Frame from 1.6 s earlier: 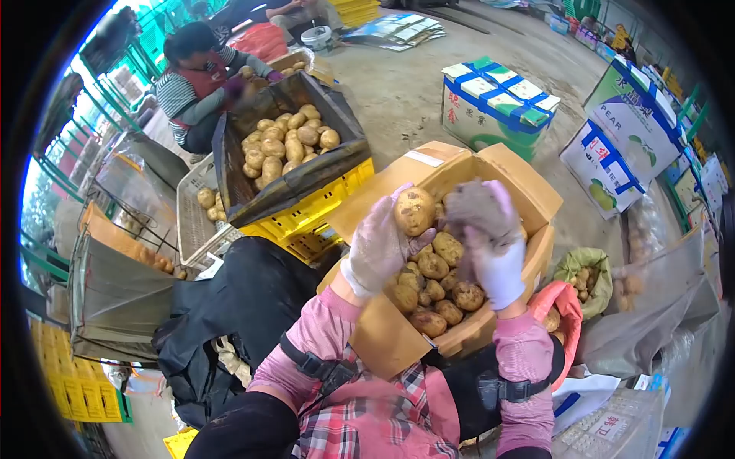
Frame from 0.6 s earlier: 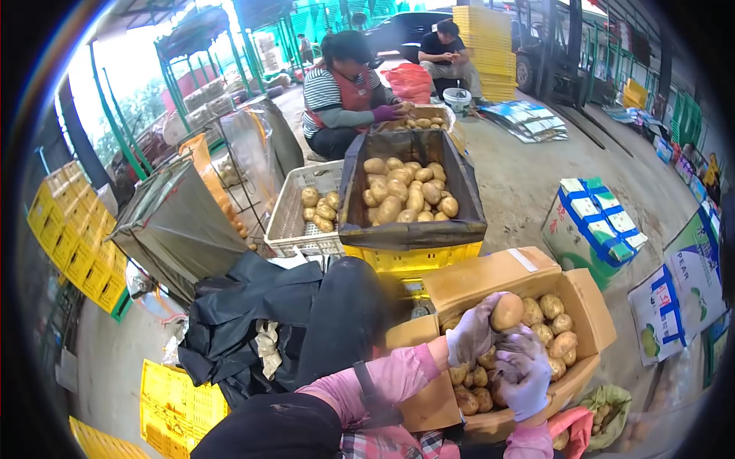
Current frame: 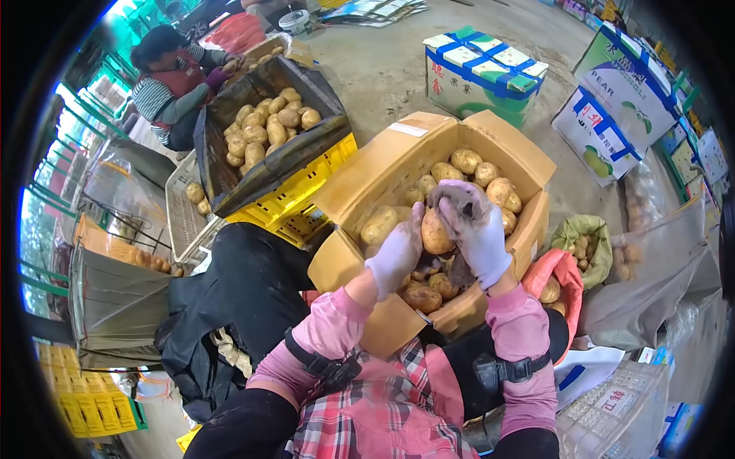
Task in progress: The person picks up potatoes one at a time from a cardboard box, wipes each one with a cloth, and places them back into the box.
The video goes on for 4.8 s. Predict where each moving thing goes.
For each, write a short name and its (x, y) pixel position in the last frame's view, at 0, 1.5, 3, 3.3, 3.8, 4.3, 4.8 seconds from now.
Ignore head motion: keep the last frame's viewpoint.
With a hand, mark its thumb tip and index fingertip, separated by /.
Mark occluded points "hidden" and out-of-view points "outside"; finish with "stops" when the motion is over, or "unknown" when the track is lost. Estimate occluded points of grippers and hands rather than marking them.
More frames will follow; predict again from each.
grey wiping cloth: (459, 212) (556, 221) (461, 205) (446, 226) (462, 216) (460, 270) (460, 270)
small round potato: hidden hidden (432, 208) (417, 204) (422, 211) (429, 218) (581, 184)
left hand: (440, 228)/(439, 219) (464, 205)/(453, 199) (417, 226)/(426, 185) (423, 222)/(415, 190) (428, 238)/(414, 190) (428, 241)/(416, 194) (413, 212)/(414, 198)
right hand: (440, 204)/(443, 185) (580, 206)/(576, 185) (466, 179)/(460, 165) (441, 199)/(441, 172) (462, 189)/(460, 177) (446, 214)/(428, 198) (576, 188)/(583, 172)

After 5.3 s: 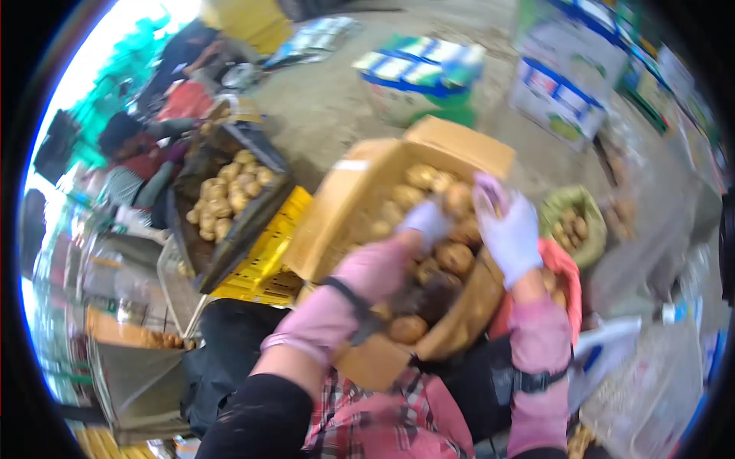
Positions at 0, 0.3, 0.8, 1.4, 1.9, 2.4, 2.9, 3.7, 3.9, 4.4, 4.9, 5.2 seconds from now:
grey wiping cloth: (426, 297) (426, 297) (406, 300) (291, 286) (362, 258) (315, 292) (330, 286) (382, 260) (374, 266) (376, 257) (495, 206) (464, 215)
large oval tan potato: (457, 199) (449, 189) (273, 256) (323, 260) (364, 263) (333, 261) (343, 297) (350, 294) (331, 283) (267, 281) hidden hidden
left hand: (456, 219)/(445, 206) (466, 197)/(456, 189) (247, 251)/(269, 229) (300, 249)/(321, 235) (371, 262)/(360, 236) (318, 252)/(319, 234) (318, 281)/(347, 273) (322, 271)/(355, 261) (298, 272)/(335, 250) (238, 282)/(269, 249) (373, 228)/(386, 217) (393, 227)/(388, 224)
right hand: (480, 196)/(483, 184) (457, 203)/(459, 188) (417, 301)/(416, 282) (321, 301)/(313, 258) (371, 230)/(369, 198) (322, 245)/(321, 229) (348, 230)/(325, 233) (375, 237)/(376, 221) (377, 237)/(382, 210) (391, 221)/(393, 207) (540, 179)/(529, 166) (496, 185)/(488, 178)

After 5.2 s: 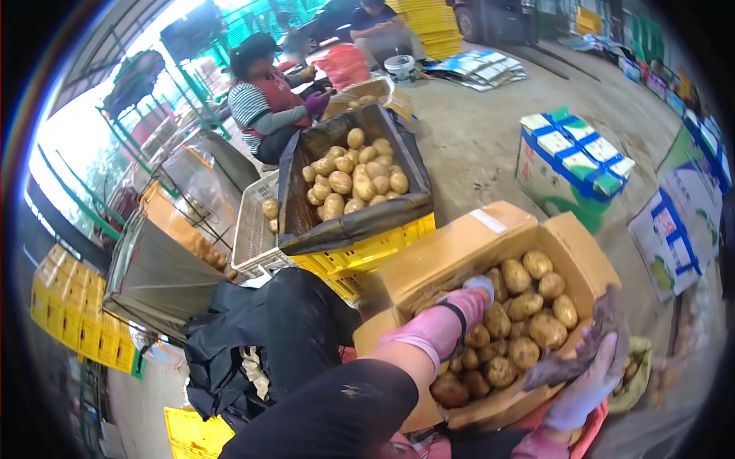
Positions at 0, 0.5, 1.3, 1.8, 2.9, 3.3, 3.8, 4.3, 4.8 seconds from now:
grey wiping cloth: (580, 347) (563, 339) (560, 326) (532, 348) (512, 334) (522, 359) (517, 334) (574, 349) (577, 341)
plump golden potato: hidden hidden hidden (502, 322) (469, 318) (475, 347) (398, 262) hidden hidden
large oblong yellow potato: (434, 313) (434, 313) (434, 313) (434, 313) (434, 313) (434, 313) (434, 313) (434, 313) (448, 327)
left hand: (487, 293)/(483, 287) (484, 290)/(477, 275) (499, 295)/(498, 289) (493, 347)/(507, 295) (459, 310)/(488, 310) (475, 357)/(493, 333) (372, 233)/(414, 236) (460, 313)/(460, 301) (461, 331)/(461, 319)
right hand: (615, 336)/(608, 321) (590, 327)/(587, 313) (572, 314)/(577, 298) (542, 347)/(555, 314) (501, 345)/(516, 321) (529, 322)/(538, 306) (532, 321)/(537, 305) (602, 333)/(605, 320) (597, 324)/(603, 312)

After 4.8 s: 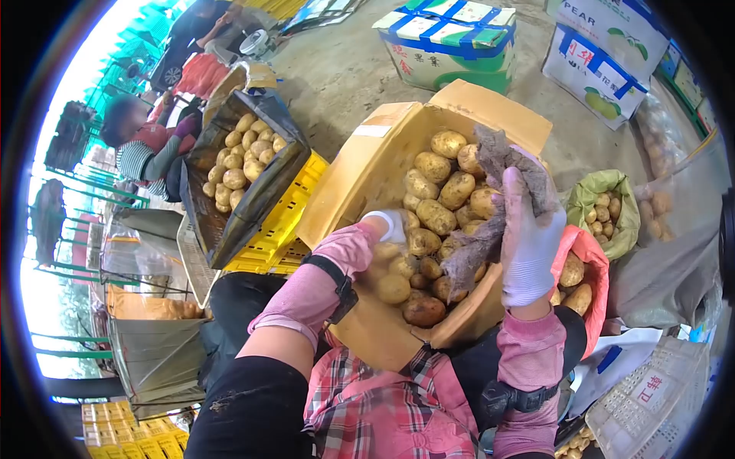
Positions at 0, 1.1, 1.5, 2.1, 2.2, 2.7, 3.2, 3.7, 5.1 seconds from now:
grey wiping cloth: (494, 201) (425, 265) (401, 290) (360, 251) (409, 242) (395, 273) (391, 278) (500, 218) (450, 239)
large oblong yellow potato: (387, 249) (366, 251) (351, 236) (339, 280) (362, 266) (364, 274) (261, 256) hidden hidden
pale oval potato: (390, 229) (390, 229) (390, 229) (390, 229) (390, 229) (390, 229) (390, 229) (390, 229) (222, 253)
left hand: (400, 248)/(397, 235) (343, 228)/(363, 217) (313, 217)/(357, 206) (324, 229)/(368, 209) (332, 236)/(381, 220) (357, 274)/(367, 234) (228, 240)/(285, 213) (386, 202)/(388, 192) (191, 250)/(222, 217)
right hand: (508, 170)/(512, 154) (418, 190)/(402, 188) (391, 229)/(389, 188) (360, 257)/(350, 232) (407, 213)/(411, 193) (391, 230)/(390, 201) (381, 238)/(385, 228) (535, 167)/(527, 148) (454, 200)/(455, 179)

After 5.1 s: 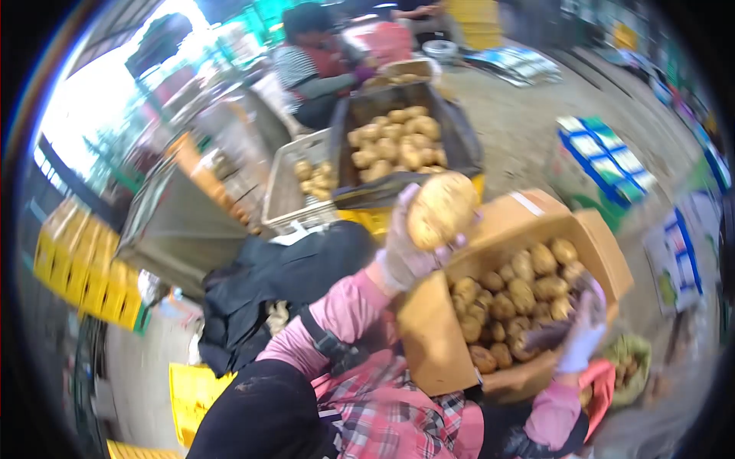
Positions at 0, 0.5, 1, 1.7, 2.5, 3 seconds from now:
grey wiping cloth: (565, 316) (603, 314) (623, 328) (601, 321) (525, 291) (553, 323)
long speckled potato: (525, 297) (525, 297) (528, 302) (547, 263) (525, 264) (518, 305)
left hand: (410, 183)/(457, 186) (400, 141)/(415, 146) (528, 315)/(530, 285) (535, 240)/(551, 245) (509, 248)/(536, 256) (523, 321)/(541, 297)
right hand: (586, 293)/(589, 281) (638, 299)/(639, 287) (654, 319)/(653, 308) (618, 304)/(624, 290) (514, 302)/(526, 278) (563, 285)/(563, 269)

